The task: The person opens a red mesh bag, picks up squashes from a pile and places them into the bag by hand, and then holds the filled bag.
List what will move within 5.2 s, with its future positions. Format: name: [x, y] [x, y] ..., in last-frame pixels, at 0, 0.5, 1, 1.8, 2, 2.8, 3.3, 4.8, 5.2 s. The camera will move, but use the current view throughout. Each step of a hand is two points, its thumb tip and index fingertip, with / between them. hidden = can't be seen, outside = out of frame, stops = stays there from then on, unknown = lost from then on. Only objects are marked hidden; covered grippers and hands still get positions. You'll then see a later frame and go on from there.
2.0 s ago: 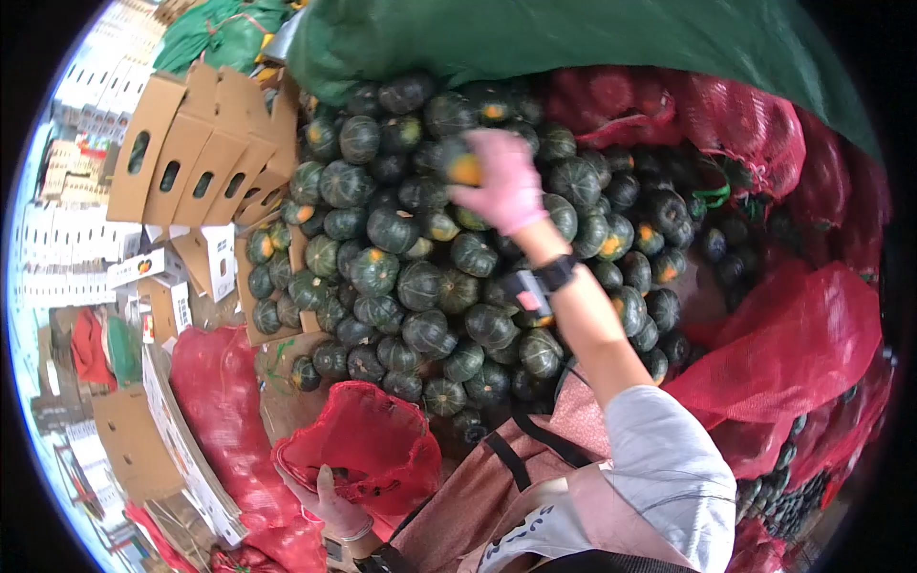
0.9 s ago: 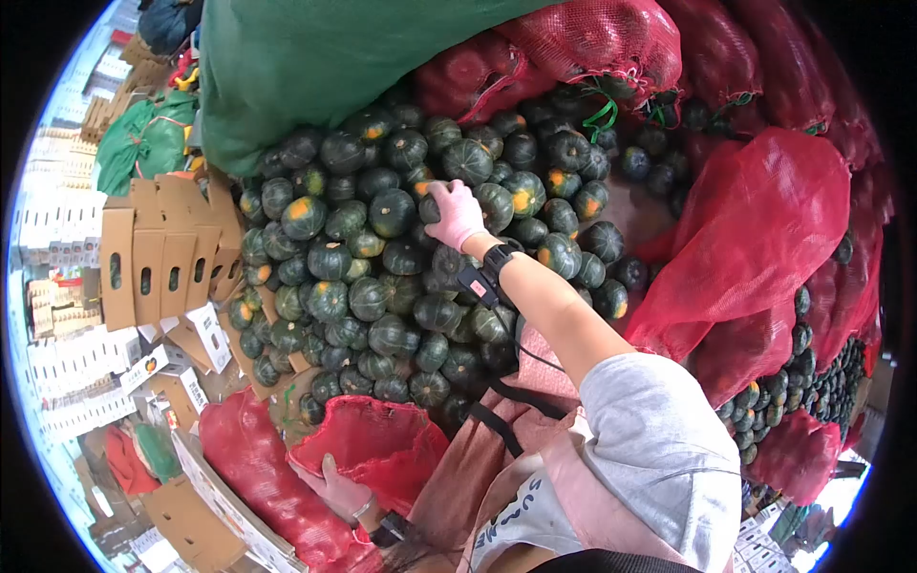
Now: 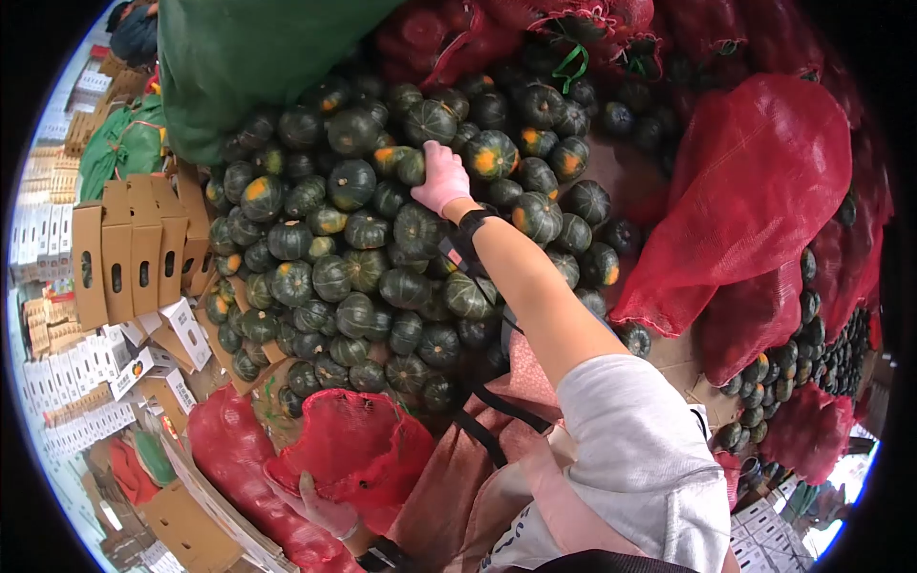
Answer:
red mesh bag with green drawstring: [351, 456] [344, 454] [353, 448] [356, 446] [348, 452] [362, 468] [374, 470] [357, 460] [364, 460]
loose red mesh sack: [752, 186] [752, 186] [752, 186] [761, 187] [762, 209] stops
green squash: [413, 166] [376, 125] stops
green squash with orange spot: [536, 218] [536, 218] [532, 223] [491, 252] stops
green squash with orange patch: hidden hidden hidden [597, 265] [597, 265] [597, 265] hidden [456, 178] hidden
left hand: [304, 482]/[271, 469] [301, 477]/[263, 471] [306, 473]/[272, 465] [294, 466]/[262, 464] [292, 469]/[260, 464] [313, 513]/[268, 507] [337, 509]/[293, 502] [333, 504]/[303, 497] [340, 512]/[308, 501]
right hand: [419, 186]/[435, 146] [475, 118]/[480, 111] [532, 244]/[522, 199] [669, 264]/[677, 234] [721, 281]/[718, 254] [626, 257]/[607, 224] [657, 270]/[629, 224] [599, 270]/[600, 237] [640, 249]/[661, 217]

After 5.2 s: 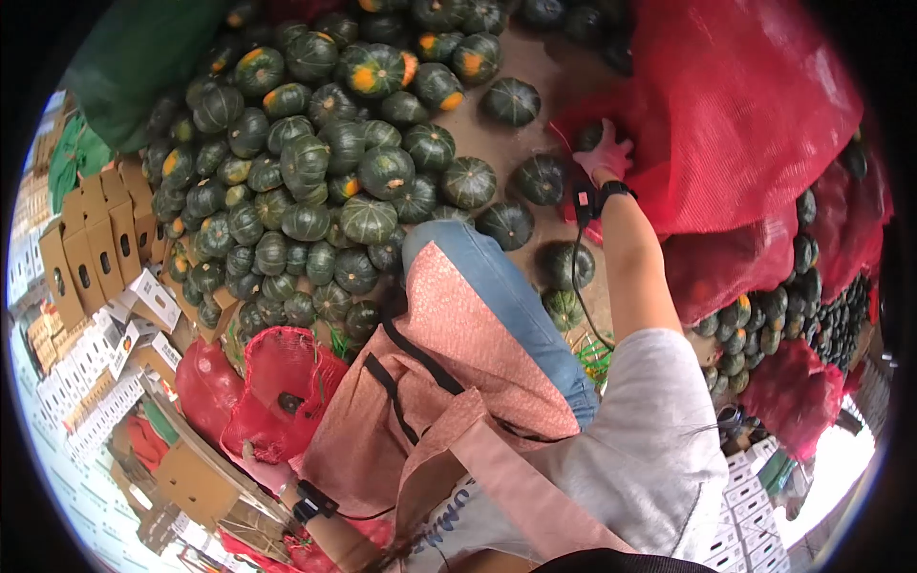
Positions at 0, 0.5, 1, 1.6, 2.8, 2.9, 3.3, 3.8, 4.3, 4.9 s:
red mesh bag with green drawstring: [284, 394] [282, 391] [282, 400] [285, 403] [287, 437] [289, 439] [287, 439] [274, 457] [286, 443] [283, 447]
dark green squash: [540, 179] [539, 175] [473, 65] hidden hidden hidden hidden hidden hidden hidden
green squash: [566, 265] [566, 265] [566, 265] [501, 175] hidden hidden hidden hidden hidden hidden
dark green squash: [504, 225] [504, 225] [504, 225] [504, 225] [504, 225] [440, 233] [447, 234] [251, 432] hidden hidden
striped green squash: [562, 308] [562, 308] [562, 308] [562, 308] hidden hidden hidden hidden [501, 310] [316, 231]
left hand: [265, 444]/[238, 436] [262, 444]/[237, 434] [263, 457]/[242, 449] [261, 461]/[233, 447] [279, 499]/[257, 504] [279, 503]/[261, 507] [282, 495]/[258, 497] [270, 499]/[247, 491] [289, 516]/[275, 516] [294, 510]/[278, 512]
right hand: [578, 156]/[607, 119] [539, 178]/[526, 125] [546, 135]/[532, 95] [548, 242]/[564, 193] [421, 268]/[404, 245] [452, 243]/[425, 223] [449, 248]/[423, 221] [277, 447]/[244, 404] [493, 292]/[536, 273] [380, 279]/[377, 245]

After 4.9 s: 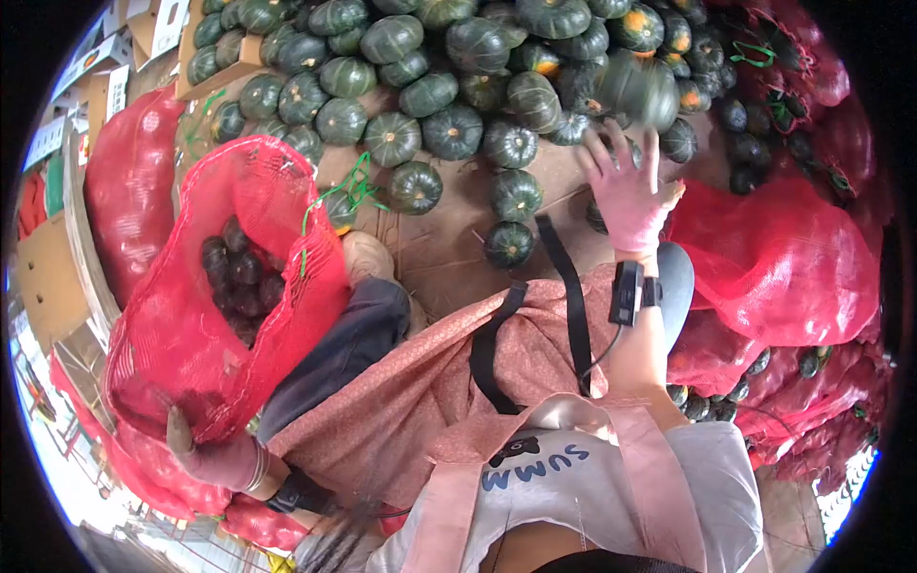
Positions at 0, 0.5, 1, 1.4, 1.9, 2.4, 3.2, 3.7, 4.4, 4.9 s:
red mesh bag with green drawstring: [229, 286] [218, 310] [178, 333] [191, 320] [191, 319] [192, 314] [206, 296] [200, 265] [199, 248] [188, 294]
dark green squash: [509, 244] [473, 242] [253, 250] [371, 202] hidden hidden hidden hidden hidden hidden
green squash: [514, 195] [514, 195] [514, 195] [514, 195] [514, 195] [503, 182] outside hidden hidden hidden
pale green squash with orange spot: [533, 100] [533, 100] [533, 100] [533, 100] [533, 100] [533, 100] [533, 100] [533, 100] [473, 98] [219, 218]
left hand: [202, 408]/[174, 404] [201, 412]/[150, 383] [189, 392]/[124, 355] [185, 366]/[118, 335] [183, 361]/[117, 327] [175, 370]/[118, 338] [193, 356]/[128, 316] [206, 340]/[139, 304] [197, 321]/[137, 282] [201, 346]/[132, 306]
right hand: [612, 174]/[609, 143] [467, 253]/[474, 212] [320, 169]/[216, 198] [429, 135]/[344, 144] [257, 223]/[286, 155] [482, 208]/[520, 165] [591, 4]/outside [472, 100]/[456, 72] [488, 127]/[464, 80] [291, 217]/[256, 167]

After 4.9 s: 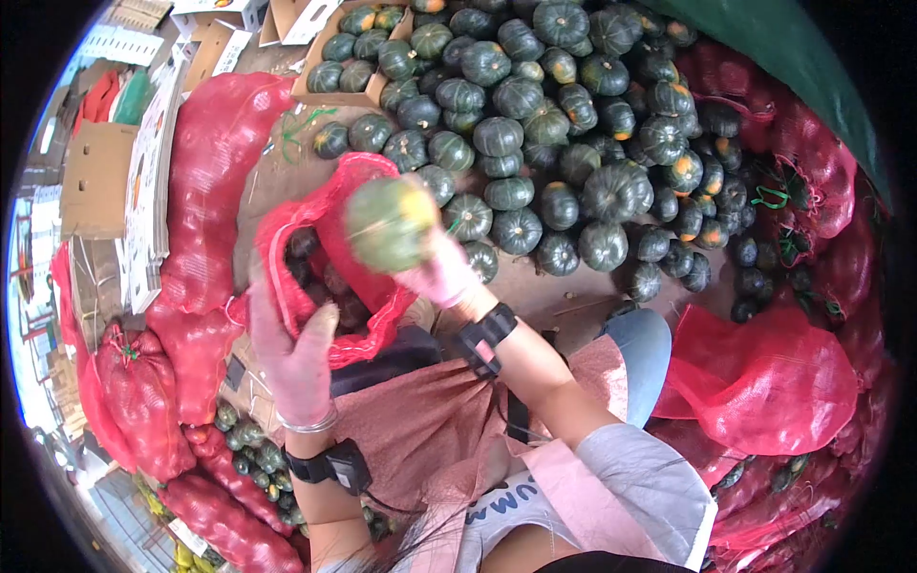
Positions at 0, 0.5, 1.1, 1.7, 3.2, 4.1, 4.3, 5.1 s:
red mesh bag with green drawstring: [332, 265] [339, 242] [346, 229] [328, 235] [366, 217] [371, 196] [368, 196] [369, 229]
green squash: [579, 163] [582, 164] [354, 237] hidden hidden hidden hidden hidden
green squash: hidden hidden hidden [586, 106] [569, 153] hidden hidden hidden
green squash: hidden hidden hidden hidden hidden [634, 97] [638, 97] [609, 176]
left hand: [326, 311]/[263, 247] [312, 313]/[246, 256] [297, 281]/[224, 237] [282, 296]/[221, 256] [313, 267]/[255, 216] [331, 250]/[275, 208] [328, 249]/[273, 205] [319, 287]/[262, 231]
right hand: [433, 248]/[398, 198] [582, 173]/[588, 151] [480, 158]/[504, 112] [572, 118]/[592, 101] [569, 152]/[583, 136] [631, 104]/[639, 84] [624, 105]/[642, 88] [623, 171]/[625, 157]

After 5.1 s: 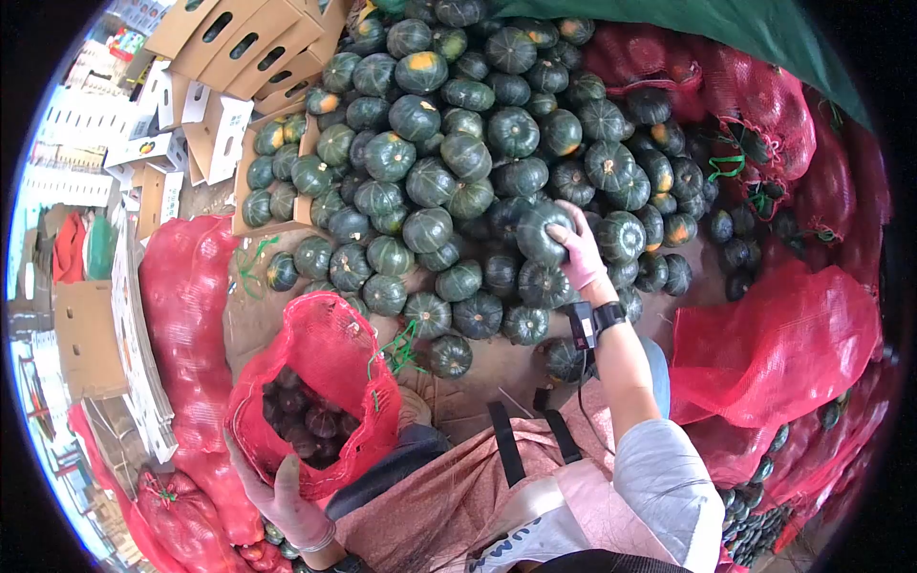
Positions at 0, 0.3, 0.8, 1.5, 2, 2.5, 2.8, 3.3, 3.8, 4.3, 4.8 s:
red mesh bag with green drawstring: [315, 398] [319, 379] [324, 355] [321, 373] [324, 353] [327, 351] [329, 340] [310, 347] [252, 465] [284, 425] [228, 526]
green squash: [545, 233] [560, 151] hidden hidden hidden hidden hidden hidden hidden hidden hidden
green squash: [513, 133] [513, 133] [506, 125] [507, 160] [506, 137] hidden hidden hidden hidden hidden hidden
left hand: [290, 465]/[233, 423] [291, 447]/[235, 405] [295, 418]/[241, 376] [298, 438]/[240, 396] [302, 413]/[245, 372] [303, 415]/[247, 370] [307, 405]/[249, 361] [288, 400]/[242, 353] [253, 491]/[209, 453] [317, 389]/[309, 385] [210, 563]/[228, 560]
right hand: [556, 225]/[556, 204] [572, 133]/[577, 130] [505, 152]/[507, 106] [538, 152]/[523, 141] [543, 139]/[558, 109] [529, 123]/[550, 97] [449, 109]/[457, 78] [482, 90]/[480, 76] [365, 359]/[389, 313] [389, 367]/[379, 368] [257, 452]/[255, 458]

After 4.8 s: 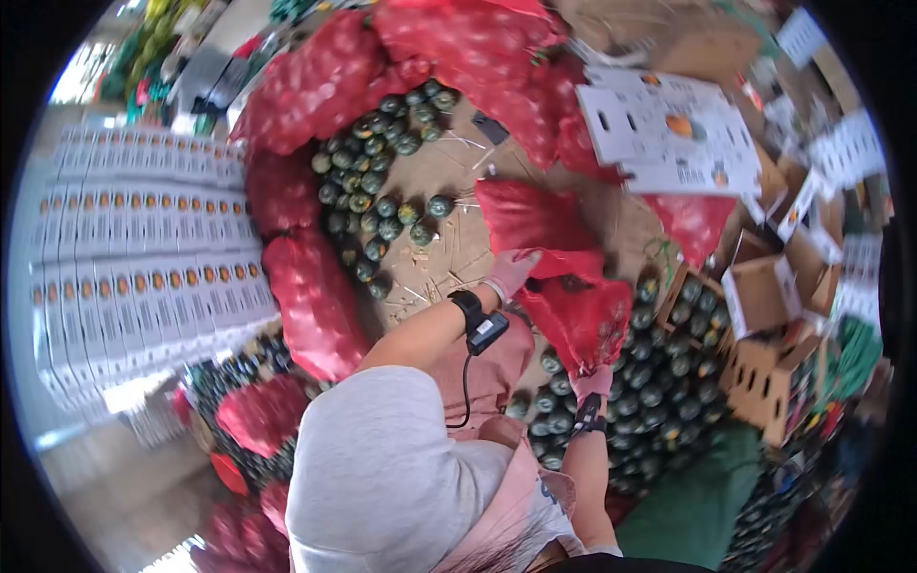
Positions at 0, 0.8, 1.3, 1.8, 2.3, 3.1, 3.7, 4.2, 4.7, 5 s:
red mesh bag with green drawstring: [556, 272] [450, 351] [314, 399] [337, 401] [383, 344] [410, 348] [420, 333] [409, 343] [414, 336] [405, 355]
left hand: [542, 257]/[537, 269] [247, 389]/[296, 405] [204, 490]/[249, 479] [240, 381]/[257, 380] [430, 395]/[436, 396] outside [620, 499]/[623, 491] [679, 464]/[684, 459] [579, 502]/[571, 512] [547, 457]/[553, 452]
right hand: [593, 357]/[589, 344] [722, 287]/[713, 244] [443, 259]/[423, 258] [403, 246]/[402, 247] [344, 265]/[358, 270] [460, 311]/[451, 303] [444, 256]/[456, 243] [390, 251]/[390, 259] [405, 216]/[396, 213] [407, 278]/[370, 271]

